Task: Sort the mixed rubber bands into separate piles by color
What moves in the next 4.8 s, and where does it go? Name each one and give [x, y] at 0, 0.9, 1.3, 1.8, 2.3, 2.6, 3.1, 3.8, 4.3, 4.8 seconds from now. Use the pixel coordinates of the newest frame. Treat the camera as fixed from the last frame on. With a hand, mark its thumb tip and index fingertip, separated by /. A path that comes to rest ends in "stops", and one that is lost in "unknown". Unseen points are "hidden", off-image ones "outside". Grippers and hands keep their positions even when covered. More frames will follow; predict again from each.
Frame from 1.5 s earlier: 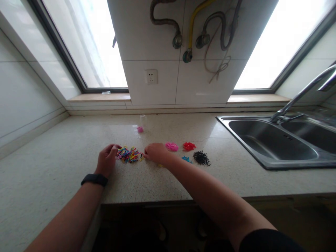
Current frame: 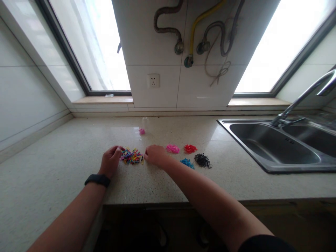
red rubber band: [144, 156] [146, 156] [184, 145] [200, 137] [194, 140] [193, 142] [193, 142] [195, 137] stops
right hand: [144, 156]/[148, 154] [149, 157]/[151, 156] [185, 146]/[185, 146] [202, 137]/[202, 135] [196, 139]/[195, 139] [194, 141]/[193, 141] [195, 141]/[194, 141] [196, 139]/[196, 140] [199, 137]/[197, 140] [199, 137]/[198, 140]

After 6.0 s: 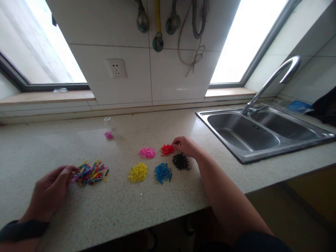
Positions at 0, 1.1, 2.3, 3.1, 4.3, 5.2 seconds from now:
yellow rubber band: [106, 179] [106, 179] [106, 179] [105, 178] [126, 183] [138, 187]
right hand: [172, 146]/[172, 147] [174, 147]/[174, 149] [179, 139]/[180, 142] [182, 134]/[181, 136] stops

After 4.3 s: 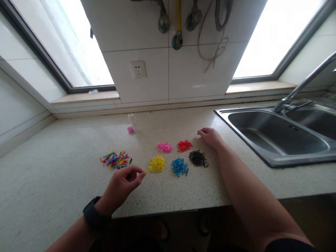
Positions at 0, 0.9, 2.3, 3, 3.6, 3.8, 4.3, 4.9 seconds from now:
yellow rubber band: [147, 172] [158, 176] [154, 172] [154, 172] [155, 173] hidden hidden hidden
left hand: [144, 174]/[143, 177] [157, 178]/[155, 183] [152, 176]/[152, 177] [151, 176]/[150, 177] [151, 177]/[149, 179] [154, 192]/[149, 195] [153, 197]/[147, 201] [154, 201]/[145, 204]
right hand: [199, 132]/[198, 135] [198, 132]/[198, 135] [197, 132]/[197, 135] [198, 133]/[198, 135] [198, 133]/[198, 136] [198, 134]/[198, 136] [182, 134]/[181, 135] [133, 157]/[133, 156]

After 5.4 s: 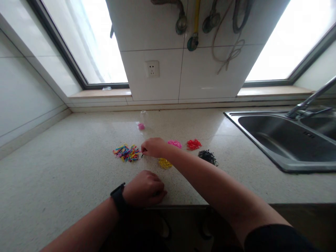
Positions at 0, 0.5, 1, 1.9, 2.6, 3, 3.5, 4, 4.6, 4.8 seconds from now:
black rubber band: [142, 155] [193, 143] [219, 163] [220, 162] [224, 161] [225, 160] [218, 155] [218, 156] stops
right hand: [144, 153]/[144, 153] [195, 143]/[193, 144] [221, 162]/[219, 165] [221, 160]/[220, 167] [229, 158]/[225, 164] [231, 157]/[227, 163] [222, 156]/[219, 158] [222, 157]/[220, 159] stops

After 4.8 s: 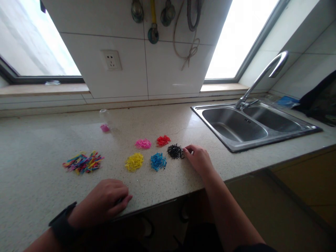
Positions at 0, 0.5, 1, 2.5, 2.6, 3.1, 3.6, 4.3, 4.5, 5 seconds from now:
blue rubber band: hidden hidden hidden hidden hidden hidden hidden [70, 161] [71, 160] [83, 155]
left hand: [129, 197]/[120, 204] [129, 196]/[121, 203] [129, 196]/[120, 203] [130, 196]/[121, 203] [129, 196]/[121, 203] [129, 196]/[120, 203] [90, 158]/[92, 157] [70, 161]/[70, 161] [71, 161]/[70, 162] [82, 157]/[82, 157]
right hand: [185, 149]/[184, 151] [187, 148]/[185, 149] [187, 148]/[184, 151] [193, 132]/[190, 135] [190, 134]/[188, 137] [188, 138]/[186, 140] stops

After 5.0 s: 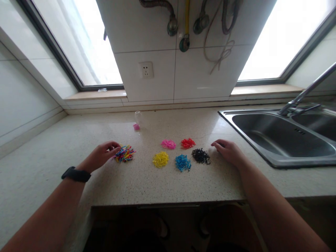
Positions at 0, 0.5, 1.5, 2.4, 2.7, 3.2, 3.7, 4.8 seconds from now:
blue rubber band: [122, 148] [154, 162] [174, 168] [186, 172] [185, 172] hidden hidden hidden
left hand: [122, 149]/[121, 149] [151, 163]/[150, 166] [170, 166]/[167, 172] [183, 177]/[180, 178] [183, 180]/[179, 181] [180, 181]/[184, 176] [173, 193]/[180, 187] [169, 194]/[176, 190]
right hand: [214, 144]/[212, 146] [213, 145]/[211, 146] [211, 145]/[210, 146] [211, 144]/[210, 145] [211, 145]/[210, 146] [212, 145]/[210, 146] [213, 145]/[210, 147] [160, 146]/[159, 145]

